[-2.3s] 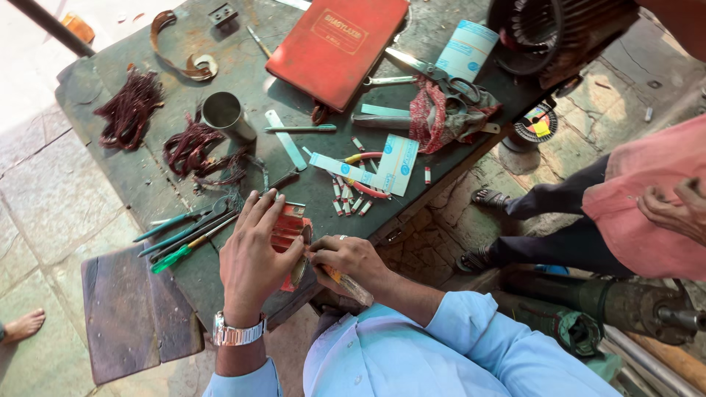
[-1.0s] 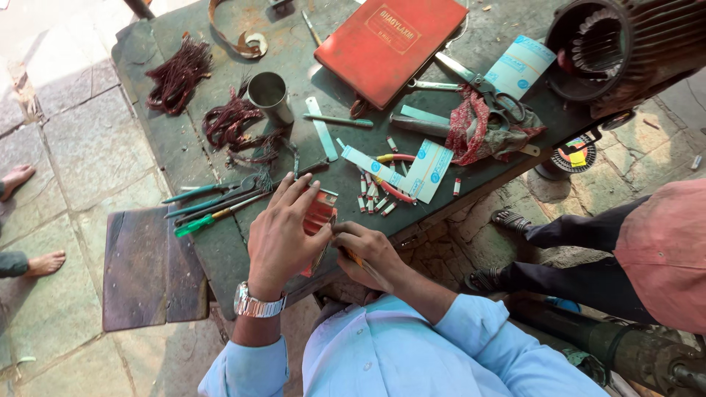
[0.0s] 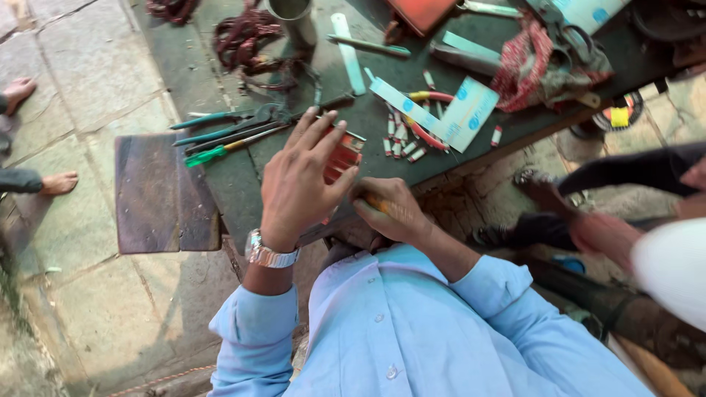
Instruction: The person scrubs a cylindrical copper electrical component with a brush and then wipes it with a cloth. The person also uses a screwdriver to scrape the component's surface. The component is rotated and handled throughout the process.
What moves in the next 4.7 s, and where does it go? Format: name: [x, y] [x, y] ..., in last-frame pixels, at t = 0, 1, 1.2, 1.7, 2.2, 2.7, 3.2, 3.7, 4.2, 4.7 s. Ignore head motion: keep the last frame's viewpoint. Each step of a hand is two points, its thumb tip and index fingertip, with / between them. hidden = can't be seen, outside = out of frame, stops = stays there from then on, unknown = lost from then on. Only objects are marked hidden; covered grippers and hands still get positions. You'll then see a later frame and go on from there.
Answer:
orange finned motor stator housing: [340, 169] [345, 149] [343, 151] [340, 156] [339, 165] [335, 164] [335, 166] [328, 173] [323, 177] [322, 181]
yellow hacksaw blade scraper: [386, 206] [408, 193] [404, 195] [390, 222] [399, 218] [395, 211] [397, 206] [400, 221] [399, 224] [405, 203]
left hand: [354, 168]/[342, 122] [357, 164]/[356, 110] [353, 172]/[354, 113] [349, 158]/[356, 122] [358, 183]/[346, 124] [353, 176]/[338, 125] [356, 180]/[336, 126] [348, 175]/[327, 125] [342, 172]/[318, 124] [335, 183]/[316, 140]
right hand: [357, 196]/[357, 189] [364, 180]/[367, 171] [363, 182]/[366, 172] [363, 197]/[361, 187] [362, 197]/[360, 190] [371, 195]/[363, 188] [369, 202]/[359, 194] [377, 195]/[363, 179] [376, 206]/[365, 190] [372, 197]/[364, 181]

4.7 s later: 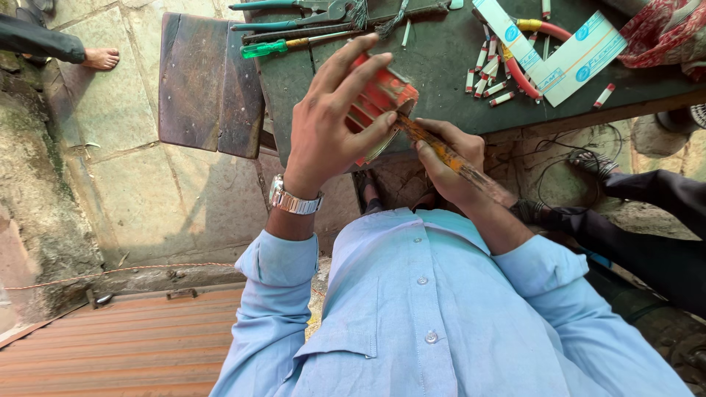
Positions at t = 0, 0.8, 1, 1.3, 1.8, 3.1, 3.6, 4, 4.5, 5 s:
orange finned motor stator housing: [377, 110] [355, 116] stops
yellow hacksaw blade scraper: [455, 161] [435, 166] [446, 154] [442, 150] [444, 156] [425, 181] [444, 158] [435, 172] [434, 174] [438, 169]
left hand: [391, 117]/[384, 58] [378, 144]/[356, 92] [372, 141]/[354, 91] [371, 140]/[353, 91] [373, 141]/[352, 92] [377, 143]/[356, 96] stops
right hand: [421, 146]/[416, 125] [395, 149]/[389, 141] [400, 144]/[389, 139] [390, 154]/[380, 157] [391, 157]/[389, 144] [393, 163]/[391, 155] [386, 168]/[383, 156] [386, 160]/[384, 145] [388, 165]/[382, 149] [390, 168]/[387, 156]

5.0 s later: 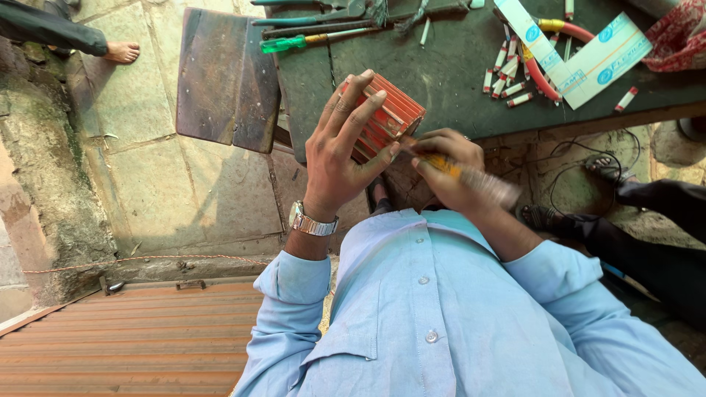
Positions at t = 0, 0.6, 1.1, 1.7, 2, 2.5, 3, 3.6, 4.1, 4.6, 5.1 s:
orange finned motor stator housing: [379, 118] [381, 119] [379, 116] [354, 138] [365, 106] [366, 114] [352, 106] [358, 97] [363, 98] [360, 93] [376, 98]
yellow hacksaw blade scraper: [459, 172] [465, 168] [496, 163] [592, 169] [565, 162] [524, 170] [445, 61] [418, 58] stops
red and grey patterned cloth: [677, 40] [677, 40] [677, 40] [677, 40] [677, 40] [677, 40] [677, 40] outside outside [644, 61] [419, 142]
left hand: [401, 143]/[382, 92] [401, 150]/[386, 93] [390, 151]/[374, 82] [289, 240]/[246, 198] [317, 212]/[260, 144] [332, 163]/[275, 83] [341, 127]/[302, 73] [373, 94]/[334, 29] [382, 88]/[337, 28] [388, 82]/[342, 17] [407, 75]/[384, 16]
right hand: [408, 168]/[406, 156] [407, 173]/[407, 160] [445, 156]/[444, 147] [541, 133]/[542, 129] [523, 128]/[531, 116] [494, 134]/[502, 122] [508, 84]/[502, 28] outside outside unknown

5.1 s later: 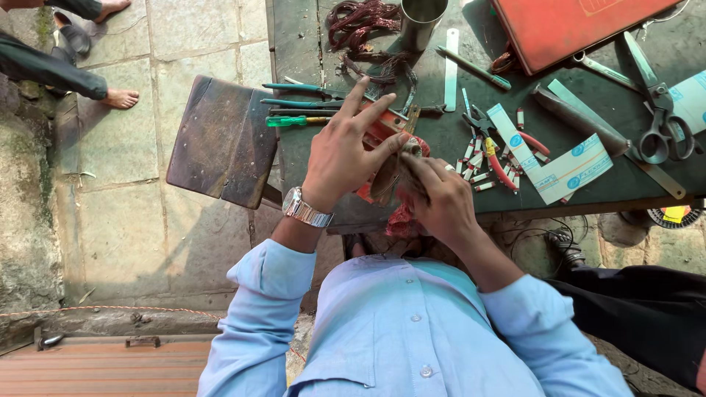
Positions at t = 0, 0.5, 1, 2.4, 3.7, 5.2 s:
red and grey patterned cloth: [406, 193] [408, 203] [384, 194] [408, 199] [418, 208] [388, 205]
left hand: [405, 140]/[389, 95] [404, 142]/[387, 95] [393, 143]/[378, 98] [402, 146]/[387, 103] [399, 152]/[382, 108] [403, 150]/[376, 111]
right hand: [409, 186]/[410, 159] [403, 177]/[392, 155] [386, 211]/[378, 178] [412, 187]/[401, 162] [419, 197]/[401, 160] [389, 213]/[382, 187]

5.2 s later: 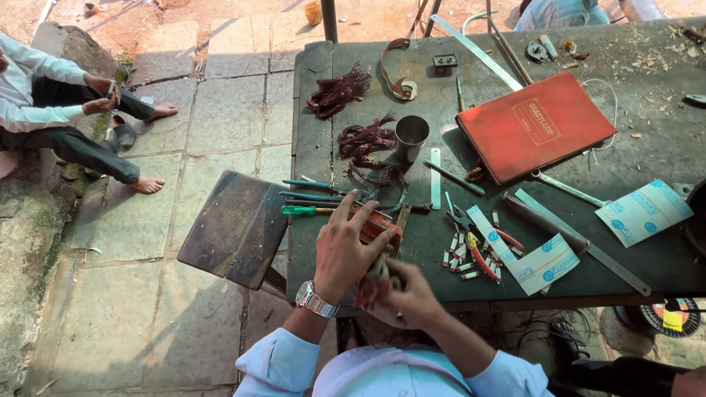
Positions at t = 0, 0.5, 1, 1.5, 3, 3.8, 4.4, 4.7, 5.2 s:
orange finned motor stator housing: [373, 240] [370, 239] [367, 243] [349, 237] [354, 241] [349, 232] stops
red and grey patterned cloth: [377, 285] [382, 299] [388, 264] [468, 272] [409, 296] [379, 244] [390, 285] [398, 277] [367, 282]
left hand: [391, 234]/[370, 202] [394, 235]/[372, 203] [387, 231]/[366, 200] [374, 235]/[364, 195] [348, 252]/[345, 245] [357, 239]/[354, 231] [353, 243]/[347, 244] stops
right hand: [377, 291]/[373, 267] [390, 288]/[379, 266] [416, 244]/[412, 232] [489, 263]/[476, 247] [424, 297]/[418, 279] [371, 251]/[370, 240] [387, 261]/[377, 255] [403, 257]/[401, 243] [371, 285]/[364, 256]

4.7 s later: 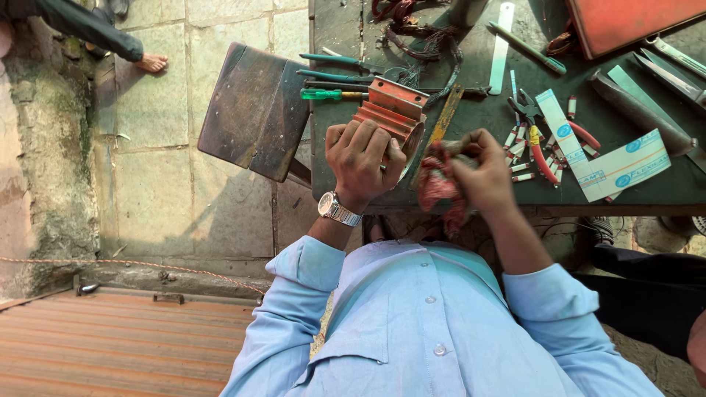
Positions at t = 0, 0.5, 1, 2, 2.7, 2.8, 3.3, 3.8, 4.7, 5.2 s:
orange finned motor stator housing: [388, 124] [391, 123] [397, 131] [405, 142] [397, 143] [397, 141] stops
red and grey patterned cloth: [442, 182] [406, 186] [412, 218] [412, 196] [433, 178] [431, 177] [405, 208] [406, 190] [565, 130] [668, 16]
left hand: [393, 140]/[386, 145] [397, 141]/[390, 145] [400, 151]/[394, 153] [393, 172]/[390, 169] [391, 176]/[387, 175] [391, 175]/[388, 174] [389, 175]/[385, 173] [386, 169]/[379, 170] [382, 164]/[378, 165] [385, 162]/[381, 162]
right hand: [450, 159]/[449, 141] [410, 190]/[404, 156] [410, 190]/[400, 176] [412, 194]/[403, 176] [439, 161]/[428, 156] [442, 162]/[430, 158] [410, 193]/[402, 179] [405, 188]/[404, 168] [561, 133]/[584, 118] [652, 76]/[676, 41]

